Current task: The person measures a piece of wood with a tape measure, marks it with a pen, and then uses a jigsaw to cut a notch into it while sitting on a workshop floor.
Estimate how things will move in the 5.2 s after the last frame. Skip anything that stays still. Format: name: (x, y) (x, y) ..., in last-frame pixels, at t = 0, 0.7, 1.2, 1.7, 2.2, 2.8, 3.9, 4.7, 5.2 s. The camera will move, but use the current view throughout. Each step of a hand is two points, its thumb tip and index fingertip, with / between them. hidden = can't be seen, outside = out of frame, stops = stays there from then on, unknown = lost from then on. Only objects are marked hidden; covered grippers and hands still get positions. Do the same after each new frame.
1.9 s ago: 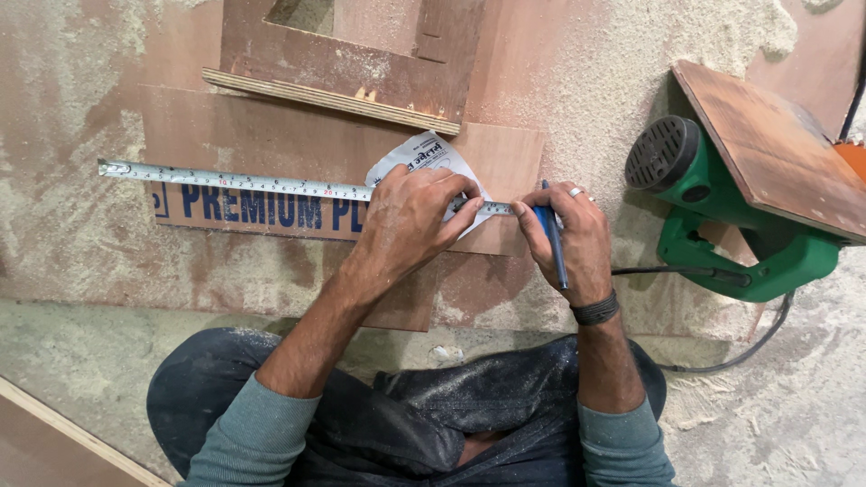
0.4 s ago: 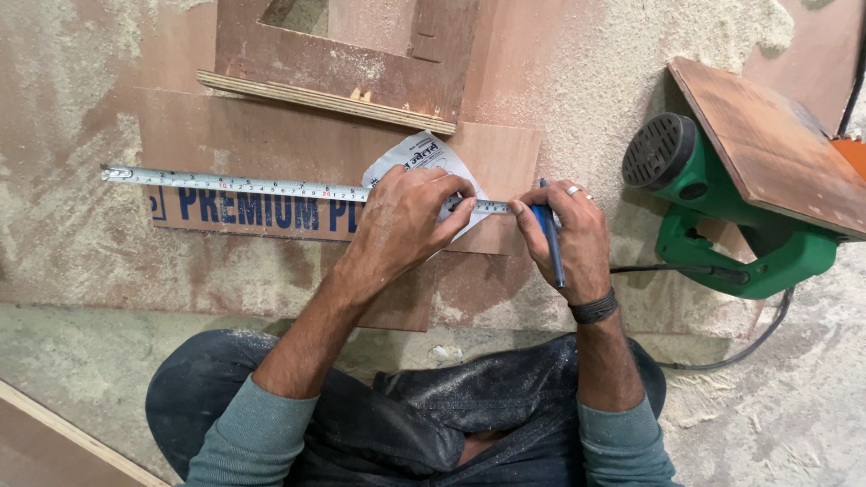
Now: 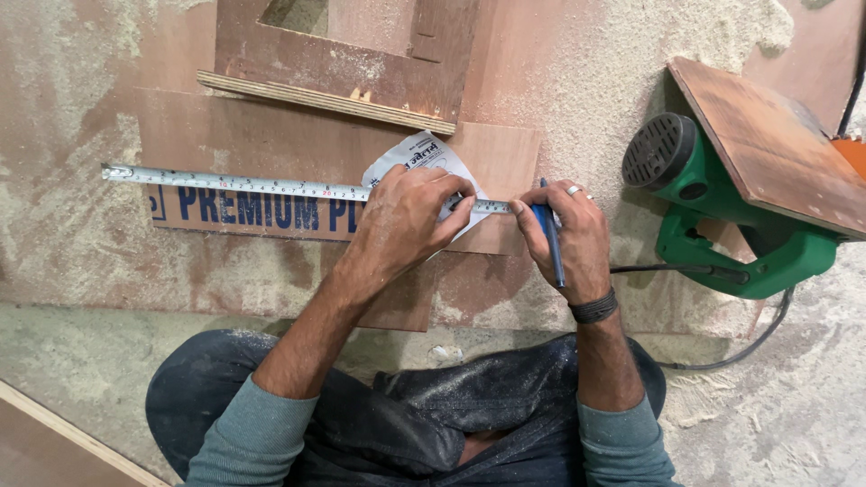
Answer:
blue and white tape measure: (537, 216) (486, 249) (457, 261) (457, 261) (458, 259) (458, 271) (445, 336) (446, 341) (456, 367)
dark blue pen: (552, 234) (566, 254) (520, 244) (519, 242) (543, 239) (494, 226) (529, 274) (660, 475) hidden
white printed paper slip: (425, 168) (425, 168) (434, 177) (432, 177) (436, 176) (440, 181) (482, 188) (646, 404) (659, 411)
left hand: (471, 203)/(465, 196) (478, 202)/(461, 219) (468, 213)/(452, 203) (466, 212)/(452, 202) (465, 212)/(455, 197) (453, 234)/(450, 225) (450, 315)/(434, 305) (456, 325)/(443, 311) (485, 384)/(463, 344)
right hand: (514, 207)/(525, 203) (531, 212)/(510, 214) (492, 217)/(501, 209) (494, 213)/(501, 208) (502, 211)/(510, 207) (467, 208)/(480, 192) (504, 221)/(529, 224) (659, 417)/(669, 433) (623, 445)/(647, 444)

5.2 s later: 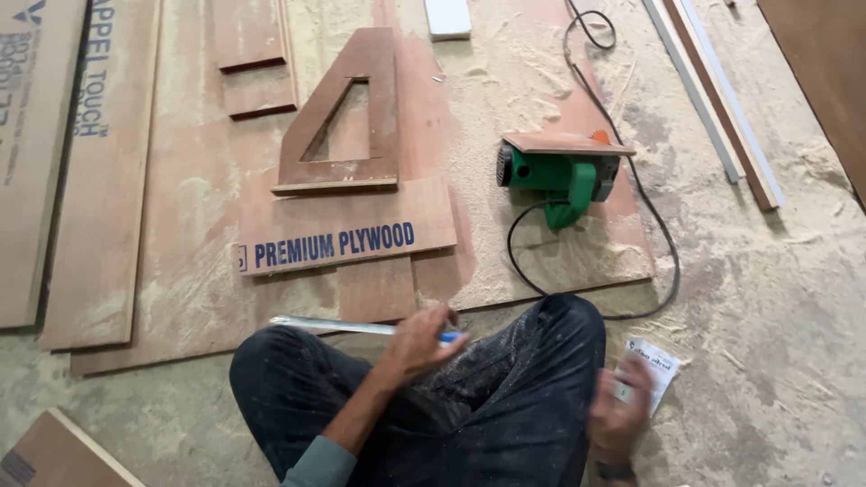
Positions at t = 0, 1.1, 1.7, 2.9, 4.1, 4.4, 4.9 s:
blue and white tape measure: (448, 337) (471, 352) (489, 305) (463, 220) (463, 223) (472, 318) (459, 244)
left hand: (466, 334)/(451, 327) (466, 322)/(474, 302) (428, 296)/(417, 289) (386, 276)/(378, 243) (420, 269)/(408, 231) (434, 349)/(422, 305) (411, 288)/(409, 253)
right hand: (602, 376)/(611, 361) (461, 338)/(456, 336) (468, 299)/(475, 294) (451, 225)/(461, 221) (445, 224)/(461, 230) (455, 312)/(473, 323) (472, 235)/(475, 237)

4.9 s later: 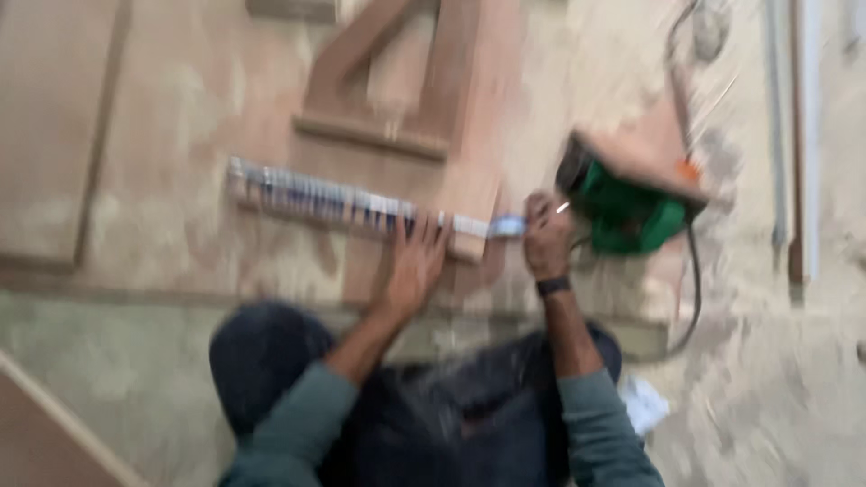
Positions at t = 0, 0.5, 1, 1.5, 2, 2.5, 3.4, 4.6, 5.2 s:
blue and white tape measure: (509, 226) (502, 213) (505, 214) (495, 210) (496, 209) (493, 200) (537, 215) (532, 210) (547, 215)
dark blue pen: (604, 422) (604, 422) (604, 422) (588, 425) (676, 428) (490, 271) (507, 215) (496, 213) (515, 224)
left hand: (436, 258)/(446, 218) (429, 232)/(438, 190) (425, 243)/(444, 196) (420, 247)/(437, 195) (416, 242)/(437, 194) (421, 240)/(434, 190) (430, 244)/(443, 197) (429, 249)/(445, 194) (437, 236)/(448, 192)
right hand: (525, 218)/(525, 217) (446, 321)/(448, 312) (455, 342)/(457, 333) (595, 415)/(606, 419) (646, 425)/(654, 416) (470, 245)/(459, 233) (482, 202)/(482, 197) (473, 199)/(474, 200) (495, 198)/(498, 203)

